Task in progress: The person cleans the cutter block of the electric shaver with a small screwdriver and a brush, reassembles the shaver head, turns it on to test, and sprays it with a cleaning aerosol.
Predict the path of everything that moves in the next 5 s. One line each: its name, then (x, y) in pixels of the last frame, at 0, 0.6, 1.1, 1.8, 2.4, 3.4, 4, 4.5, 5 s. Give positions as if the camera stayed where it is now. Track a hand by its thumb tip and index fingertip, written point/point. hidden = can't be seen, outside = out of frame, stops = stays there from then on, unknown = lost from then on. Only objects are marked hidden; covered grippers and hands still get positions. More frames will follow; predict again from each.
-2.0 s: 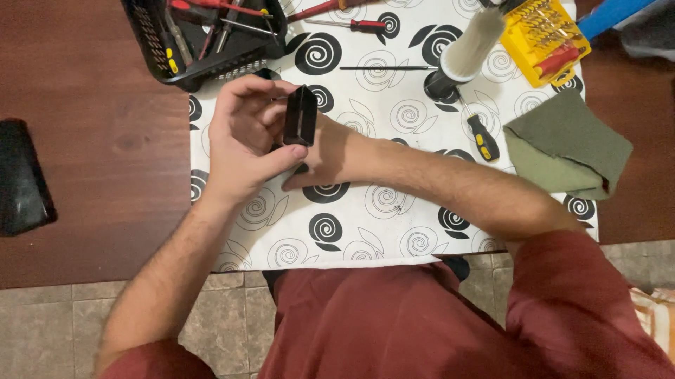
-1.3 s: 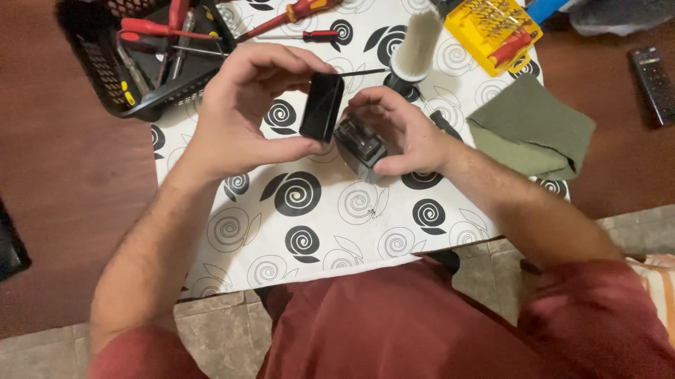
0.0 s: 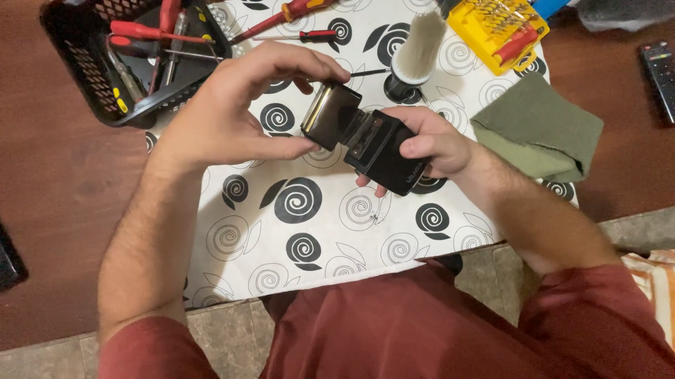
black electric shaver body: (387, 154) (392, 161) (392, 166) (376, 148) (388, 133) (359, 124) (361, 122) (360, 122) (355, 119)
black shaver head with gold foils: (330, 115) (345, 130) (349, 141) (346, 123) (351, 111) (359, 115) (362, 113) (361, 113) (348, 82)
left hand: (319, 145)/(325, 76) (337, 159)/(348, 93) (343, 176)/(358, 108) (344, 160)/(366, 118) (369, 150)/(356, 85) (359, 135)/(352, 94) (357, 127)/(351, 98) (354, 128)/(348, 96) (346, 123)/(328, 84)
right hand: (402, 151)/(358, 138) (402, 156)/(360, 140) (399, 157)/(356, 142) (387, 150)/(372, 104) (367, 152)/(376, 108) (377, 125)/(375, 91) (380, 122)/(380, 95) (379, 122)/(379, 93) (367, 138)/(375, 63)

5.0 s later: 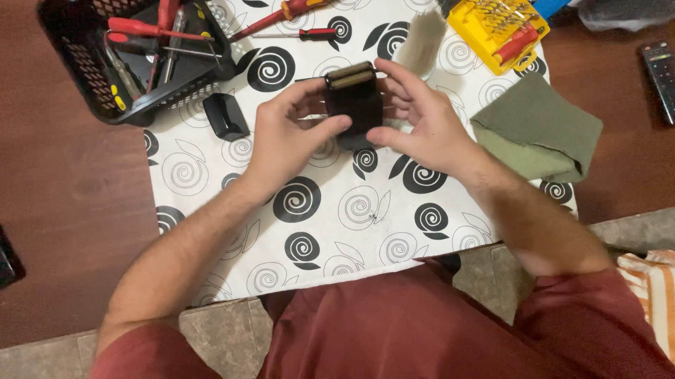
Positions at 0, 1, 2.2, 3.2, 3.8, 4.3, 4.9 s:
black electric shaver body: (356, 118) (345, 117) (363, 139) (358, 132) (360, 140) (353, 149) (372, 177)
black shaver head with gold foils: (350, 81) (317, 68) (360, 94) (338, 94) (348, 108) (350, 116) (375, 164)
left hand: (347, 122)/(330, 83) (327, 130)/(317, 96) (358, 147)/(329, 97) (377, 160)/(336, 98) (383, 164)/(341, 108) (380, 167)/(329, 111) (383, 192)/(338, 144)
right hand: (369, 137)/(377, 62) (346, 159)/(365, 84) (390, 125)/(345, 102) (365, 127)/(335, 116) (376, 134)/(334, 127) (380, 136)/(320, 124) (378, 187)/(324, 155)

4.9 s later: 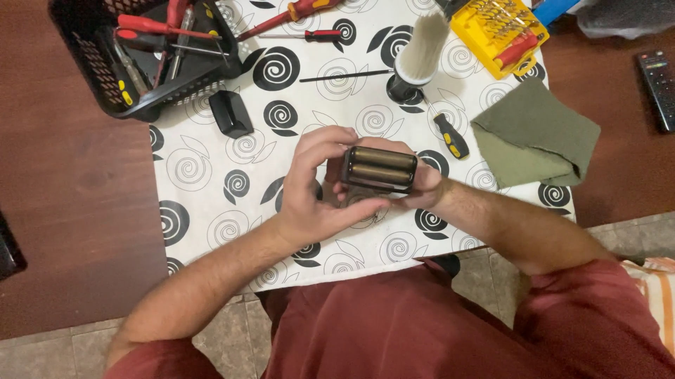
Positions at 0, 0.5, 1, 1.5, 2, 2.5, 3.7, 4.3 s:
black electric shaver body: (378, 181) (380, 184) (380, 182) (370, 169) (360, 166) (356, 158) (368, 139) (349, 140)
black shaver head with gold foils: (381, 168) (384, 178) (384, 176) (374, 137) (360, 120) (356, 111) (323, 135) (319, 117)
left hand: (388, 197)/(345, 148) (386, 197)/(349, 158) (385, 195)/(347, 158) (377, 180)/(333, 142) (365, 171)/(323, 124) (364, 166)/(330, 116) (337, 170)/(321, 97) (348, 169)/(333, 113)
right hand: (384, 191)/(330, 158) (379, 203)/(333, 163) (413, 204)/(334, 164) (398, 157)/(330, 164) (393, 140)/(328, 150) (389, 141)/(334, 153) (344, 169)/(359, 102) (348, 181)/(359, 118)

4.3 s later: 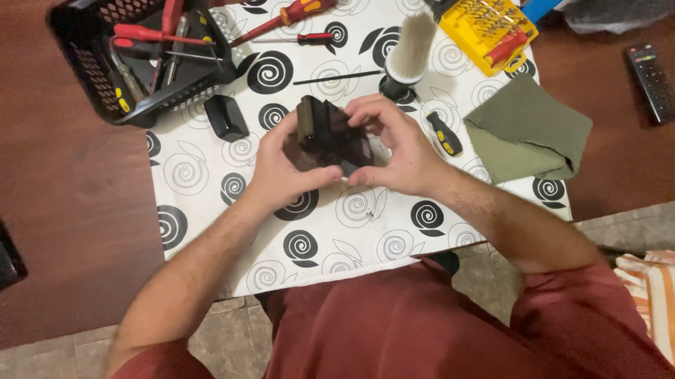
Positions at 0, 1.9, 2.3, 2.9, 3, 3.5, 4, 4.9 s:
black electric shaver body: (343, 143) (289, 181) (290, 178) (289, 167) stops
black shaver head with gold foils: (313, 121) (304, 151) (305, 150) (304, 138) (303, 137) (302, 135) (307, 135) (308, 139)
blue aerosol spray can: (540, 8) hidden hidden (414, 173) (412, 179) (424, 176) (406, 174) (411, 170)
left hand: (343, 172)/(327, 117) (297, 196)/(284, 140) (302, 189)/(278, 135) (312, 169)/(267, 130) (313, 170)/(265, 125) (313, 169)/(264, 125) (316, 167)/(266, 125) (317, 171)/(271, 132)

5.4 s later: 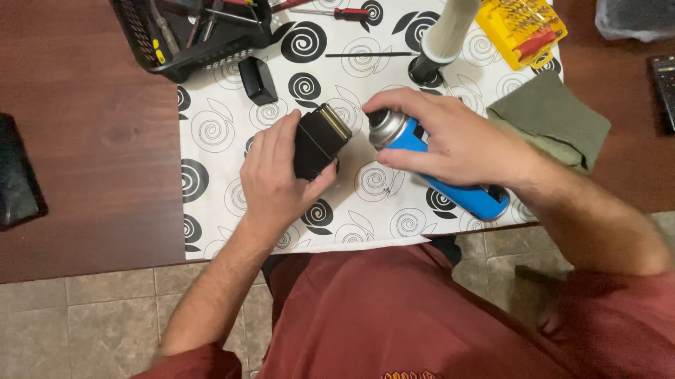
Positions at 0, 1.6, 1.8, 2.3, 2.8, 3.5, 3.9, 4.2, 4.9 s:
black electric shaver body: (314, 153) (316, 147) (318, 145) (336, 157) (347, 150) (343, 126) (356, 132) (361, 140) (369, 144)
black shaver head with gold foils: (331, 124) (332, 114) (333, 113) (362, 132) (377, 128) (334, 83) (347, 97) (354, 116) (370, 138)
blue aerosol spray can: (441, 166) hidden hidden (607, 1) stops
left hand: (330, 154)/(295, 116) (334, 161)/(309, 107) (334, 161)/(311, 107) (357, 175)/(338, 114) (367, 170)/(353, 111) (357, 146)/(322, 82) (365, 166)/(333, 89) (367, 170)/(340, 93) (369, 164)/(351, 106)

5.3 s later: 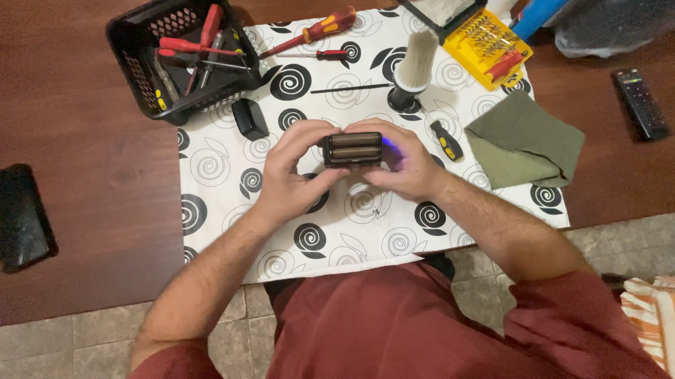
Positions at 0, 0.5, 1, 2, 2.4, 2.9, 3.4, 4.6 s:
black electric shaver body: (352, 156) (331, 155) (330, 157) (353, 158) (350, 160) (354, 154) (346, 151) (335, 155)
black shaver head with gold foils: (353, 147) (363, 144) (364, 143) (335, 112) (332, 116) (336, 138) (341, 145) (376, 139)
left hand: (350, 167)/(337, 128) (351, 163)/(337, 131) (351, 165)/(339, 132) (337, 145)/(347, 116) (334, 147)/(343, 113) (336, 157)/(329, 108) (337, 161)/(325, 119) (350, 174)/(335, 140)
right hand: (363, 167)/(350, 131) (352, 165)/(346, 129) (352, 165)/(347, 132) (362, 176)/(364, 128) (355, 178)/(360, 134) (344, 181)/(357, 133) (344, 167)/(353, 133) (359, 156)/(353, 123)

